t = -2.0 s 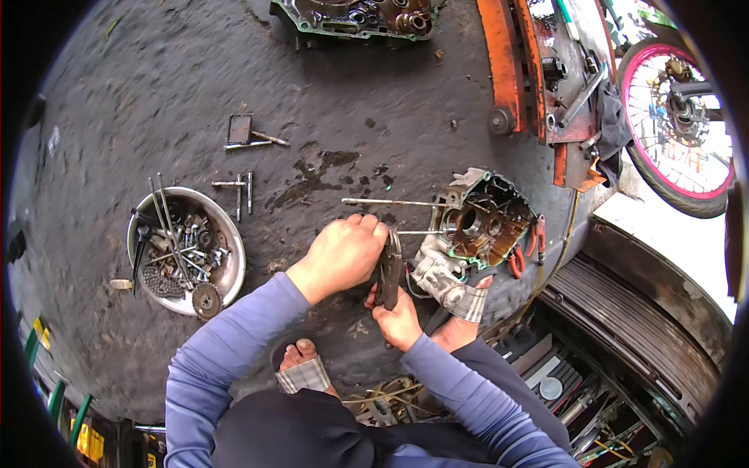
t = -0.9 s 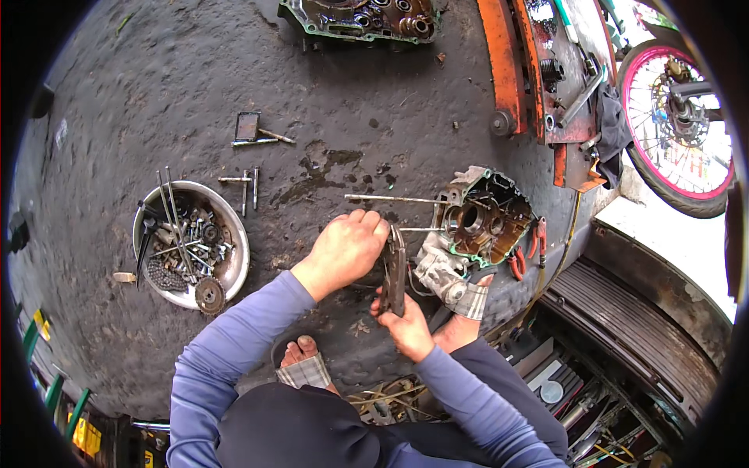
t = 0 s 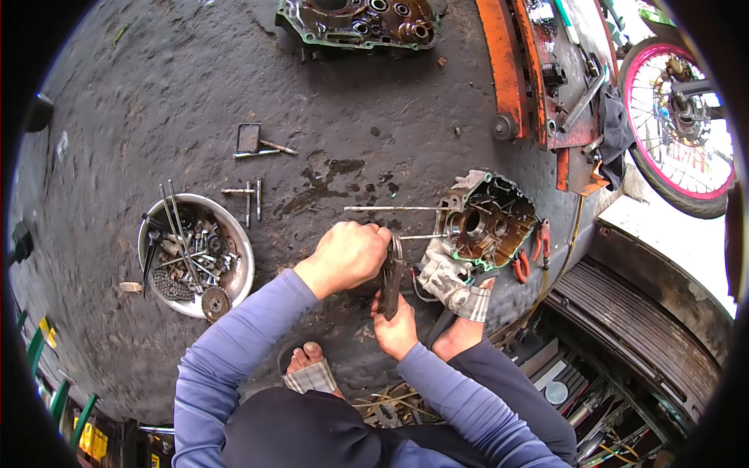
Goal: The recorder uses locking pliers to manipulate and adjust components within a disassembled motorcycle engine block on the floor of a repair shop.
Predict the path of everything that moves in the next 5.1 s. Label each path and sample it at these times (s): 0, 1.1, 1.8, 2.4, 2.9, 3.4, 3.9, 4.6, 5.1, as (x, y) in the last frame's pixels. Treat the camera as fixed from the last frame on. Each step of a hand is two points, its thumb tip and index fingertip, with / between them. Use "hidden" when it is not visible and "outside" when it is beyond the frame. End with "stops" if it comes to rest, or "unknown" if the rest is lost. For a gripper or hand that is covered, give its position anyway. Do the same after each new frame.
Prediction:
steel locking pliers: (391, 278) (377, 310) (384, 308) (406, 304) (393, 290) (393, 307) (394, 297) stops
crankcase half with starter motor: (481, 230) (462, 238) stops
long steel cylinder stud: (407, 238) (383, 270) (389, 269) (393, 268) (393, 266) (389, 266) (392, 265) (398, 261) (399, 259)
left hand: (379, 249)/(373, 245) (367, 285)/(358, 286) (365, 286)/(365, 275) (365, 284)/(361, 281) (367, 284)/(362, 274) (366, 289)/(361, 264) (369, 281)/(364, 265) (373, 279)/(367, 266) (374, 278)/(366, 273)
right hand: (379, 316)/(376, 297) (378, 341)/(378, 330) (380, 344)/(382, 340) (425, 336)/(432, 336) (398, 348)/(382, 320) (392, 348)/(376, 321) (395, 338)/(380, 313) (388, 332)/(379, 310) (395, 331)/(385, 313)

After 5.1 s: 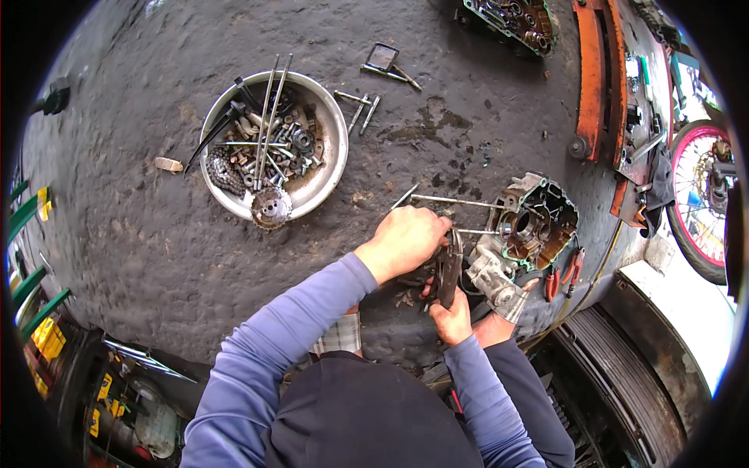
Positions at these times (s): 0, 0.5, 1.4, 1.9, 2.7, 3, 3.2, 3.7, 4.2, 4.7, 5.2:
left hand: (443, 239)/(435, 232) (442, 237)/(438, 230) (444, 231)/(443, 225) (438, 236)/(440, 226) (437, 238)/(436, 230) (435, 236)/(436, 229) (437, 237)/(443, 227) (441, 233)/(444, 225) stops
right hand: (434, 305)/(429, 284) (428, 298)/(427, 283) (439, 319)/(436, 290) (424, 319)/(419, 291) (425, 309)/(423, 288) (423, 303)/(421, 290) (430, 314)/(428, 301) (443, 326)/(437, 304) (420, 325)/(419, 294) (422, 333)/(421, 300) (422, 326)/(418, 294)

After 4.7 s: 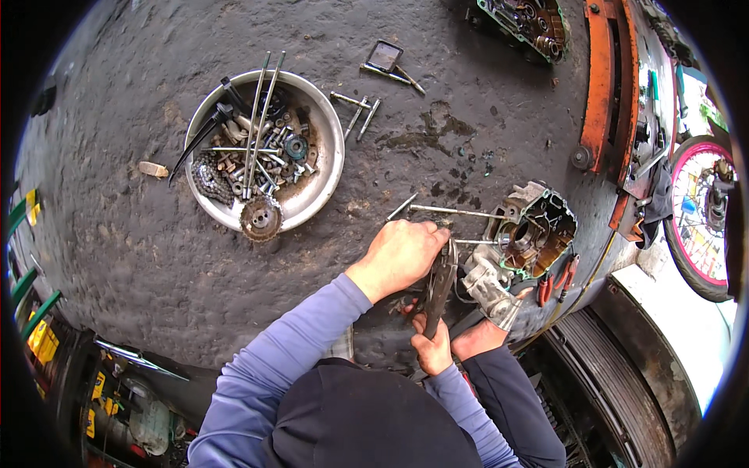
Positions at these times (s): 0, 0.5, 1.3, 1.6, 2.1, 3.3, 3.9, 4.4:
right hand: (414, 339)/(414, 306) (415, 332)/(412, 300) (420, 323)/(417, 303) (438, 345)/(433, 325) (427, 335)/(424, 313) (438, 347)/(432, 327) (433, 341)/(431, 326) (416, 319)/(415, 298)

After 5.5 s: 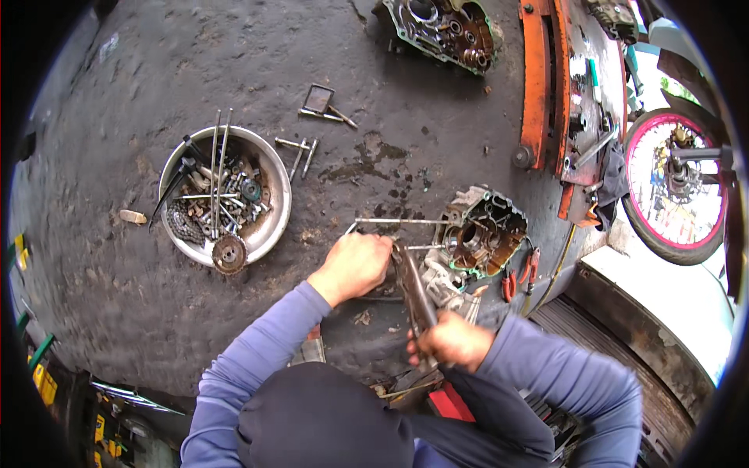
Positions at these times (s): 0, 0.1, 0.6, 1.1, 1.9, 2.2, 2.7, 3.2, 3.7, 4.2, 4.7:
steel locking pliers: (414, 295) (410, 294) (413, 296) (396, 293) (410, 294) (397, 289) (390, 294) (396, 293) (411, 297) (411, 299) (396, 292)
right hand: (417, 348)/(411, 340) (403, 347)/(399, 331) (418, 344)/(408, 336) (387, 332)/(388, 322) (411, 344)/(404, 337) (395, 353)/(372, 319) (383, 347)/(376, 309) (385, 338)/(381, 310) (415, 353)/(407, 332) (416, 352)/(406, 335) (392, 339)/(391, 318)

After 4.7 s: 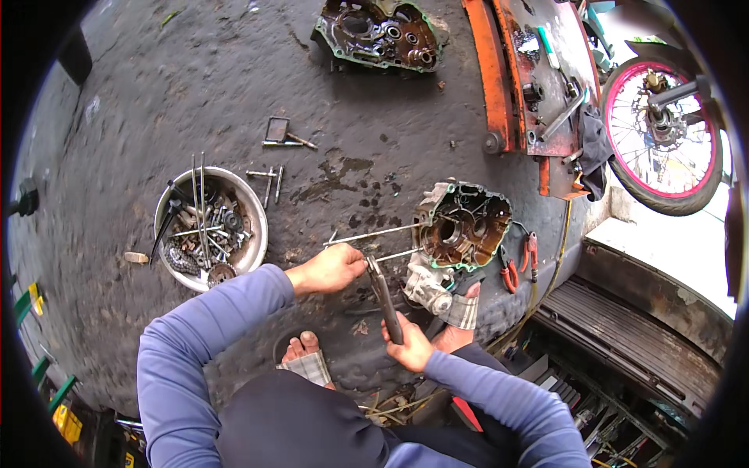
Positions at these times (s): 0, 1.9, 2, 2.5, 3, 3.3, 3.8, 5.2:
steel locking pliers: (384, 301) (383, 302) (376, 300) (380, 301) (368, 302) (366, 304) (382, 308) (372, 303)
left hand: (365, 264)/(353, 274) (353, 277)/(353, 261) (359, 272)/(359, 256) (358, 274)/(356, 257) (357, 276)/(357, 256) (356, 277)/(357, 256) (354, 277)/(355, 257) (332, 269)/(329, 265)
right hand: (387, 346)/(382, 326) (389, 358)/(382, 335) (374, 349)/(373, 326) (392, 359)/(379, 339) (367, 350)/(363, 329) (367, 352)/(362, 325) (386, 355)/(381, 342) (372, 356)/(369, 332)

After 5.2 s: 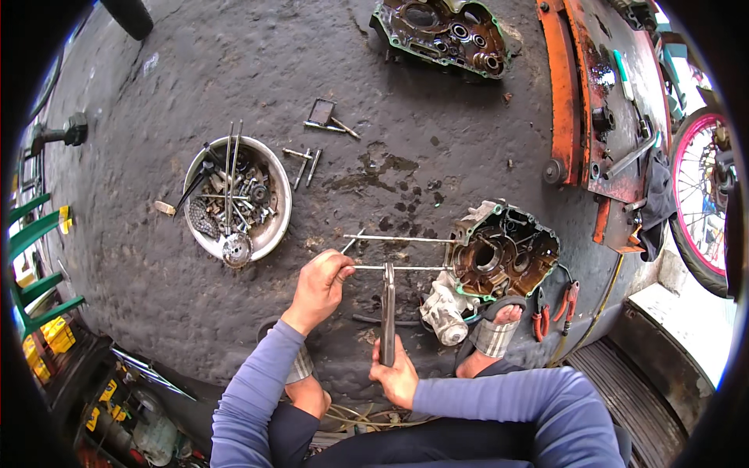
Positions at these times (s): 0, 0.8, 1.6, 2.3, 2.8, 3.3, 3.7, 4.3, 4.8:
steel locking pliers: (389, 315) (388, 354) (415, 384) (567, 325) (571, 340) (505, 364) (372, 343) (354, 329) (370, 335)
left hand: (353, 268)/(351, 263) (350, 262)/(351, 276) (352, 267)/(346, 267) (350, 264)/(348, 268) (345, 262)/(341, 274) (347, 265)/(340, 265) (348, 263)/(344, 278) (366, 328)/(366, 279) (372, 312)/(370, 294)
right hand: (370, 368)/(376, 343) (395, 398)/(392, 349) (461, 407)/(428, 367) (577, 384)/(559, 350) (579, 390)/(562, 359) (537, 422)/(504, 392) (379, 417)/(344, 389) (346, 382)/(377, 312) (350, 389)/(359, 338)

